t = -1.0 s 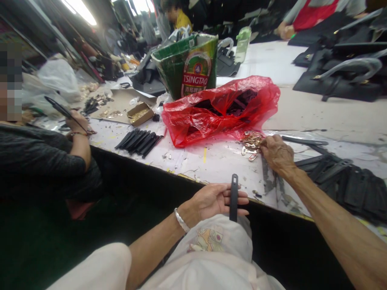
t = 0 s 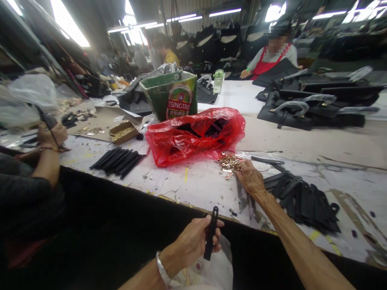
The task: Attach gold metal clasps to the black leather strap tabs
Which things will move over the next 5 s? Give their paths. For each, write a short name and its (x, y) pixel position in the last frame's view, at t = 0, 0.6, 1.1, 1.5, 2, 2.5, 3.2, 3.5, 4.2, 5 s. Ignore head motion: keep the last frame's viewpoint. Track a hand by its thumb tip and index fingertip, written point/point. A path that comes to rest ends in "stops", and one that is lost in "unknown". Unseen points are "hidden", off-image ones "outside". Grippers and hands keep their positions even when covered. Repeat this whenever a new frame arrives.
black leather strap tab: (211, 234) (215, 253) (214, 263) (215, 266) (231, 264) (237, 257) (228, 279) (249, 275) outside outside
gold metal clasp: hidden hidden (232, 253) (236, 272) (252, 288) (259, 280) (263, 279) (253, 282) hidden hidden
left hand: (214, 214)/(223, 226) (219, 229)/(228, 240) (241, 261)/(235, 270) (243, 269)/(238, 285) (252, 281)/(248, 288) (251, 272)/(248, 278) (239, 254)/(245, 284) (250, 276)/(238, 284) (253, 287)/outside (249, 286)/outside
right hand: (237, 169)/(237, 167) (250, 185)/(243, 184) (245, 262)/(231, 248) (252, 282)/(236, 267) outside (270, 286)/(265, 286) (274, 284)/(272, 285) (263, 286)/(259, 288) outside outside

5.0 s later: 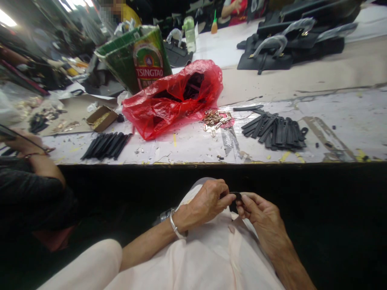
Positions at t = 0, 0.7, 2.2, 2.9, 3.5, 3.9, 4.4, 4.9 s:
black leather strap tab: (235, 201) (236, 202) (237, 202) (240, 208) (240, 205) (238, 206) (237, 204) (232, 207)
left hand: (235, 194)/(225, 204) (239, 199)/(237, 198) (241, 196)/(236, 209) (242, 194)/(238, 207) (237, 204)/(242, 205) (245, 206)/(243, 205) (245, 203)/(238, 204) (245, 205)/(237, 206)
right hand: (241, 194)/(237, 198) (240, 195)/(239, 200) (242, 195)/(239, 203) (243, 195)/(240, 198) (246, 193)/(246, 198) stops

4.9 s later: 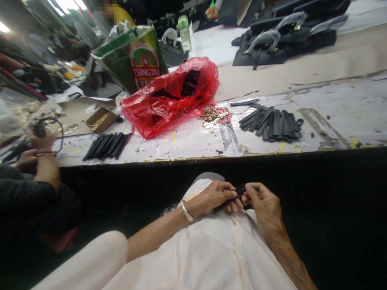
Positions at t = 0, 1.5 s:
black leather strap tab: (233, 197) (244, 194)

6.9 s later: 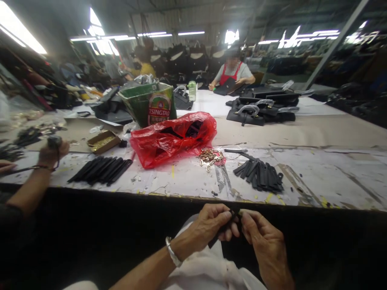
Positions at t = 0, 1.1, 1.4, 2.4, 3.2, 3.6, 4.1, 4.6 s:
black leather strap tab: (225, 226) (192, 181) (198, 181) hidden (232, 221) (222, 224) (225, 236) (230, 237)
gold metal clasp: hidden (208, 167) (211, 173) (225, 199) (247, 211) (281, 222) (250, 229) (251, 227)
left hand: (233, 209)/(233, 220) (197, 171)/(198, 175) (203, 176)/(204, 181) unknown
right hand: (241, 213)/(238, 215) (208, 169)/(206, 167) (211, 168)/(208, 172) (228, 195)/(224, 201) (248, 209)/(247, 208) (279, 218)/(281, 216) (253, 226)/(255, 222) (253, 222)/(255, 220)

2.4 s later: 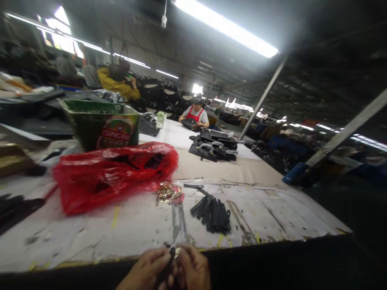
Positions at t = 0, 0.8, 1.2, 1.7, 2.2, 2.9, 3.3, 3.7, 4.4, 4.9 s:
gold metal clasp: (177, 253) (197, 273) (227, 282) outside outside outside outside stops
right hand: (180, 247)/(175, 255) (198, 271)/(197, 267) (225, 279)/(227, 271) outside/(205, 284) (203, 284)/(205, 278) (204, 286)/(206, 279) stops

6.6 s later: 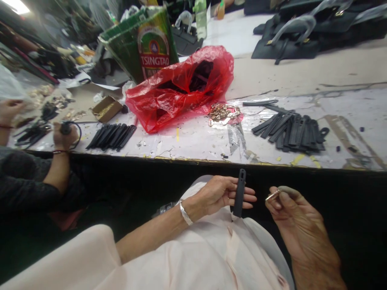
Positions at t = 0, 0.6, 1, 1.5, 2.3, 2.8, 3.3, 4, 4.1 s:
black leather strap tab: (239, 193) (247, 198) (253, 194) (257, 197) (264, 194) (264, 193) (261, 195) hidden hidden
gold metal clasp: (273, 195) (265, 195) (260, 195) (261, 195) (267, 194) (267, 194) (264, 196) (263, 198) (265, 200)
left hand: (240, 186)/(250, 186) (263, 190)/(261, 190) (265, 194)/(267, 197) (266, 196)/(270, 203) (269, 197)/(276, 204) (268, 197)/(276, 203) (265, 197)/(270, 204) (264, 202)/(265, 209) (266, 203)/(267, 209)
right hand: (276, 192)/(279, 189) (271, 191)/(273, 189) (267, 191)/(269, 189) (269, 190)/(270, 190) (273, 194)/(278, 193) (270, 193)/(274, 188) (267, 196)/(269, 194) (261, 198)/(265, 201) (263, 200)/(267, 203)

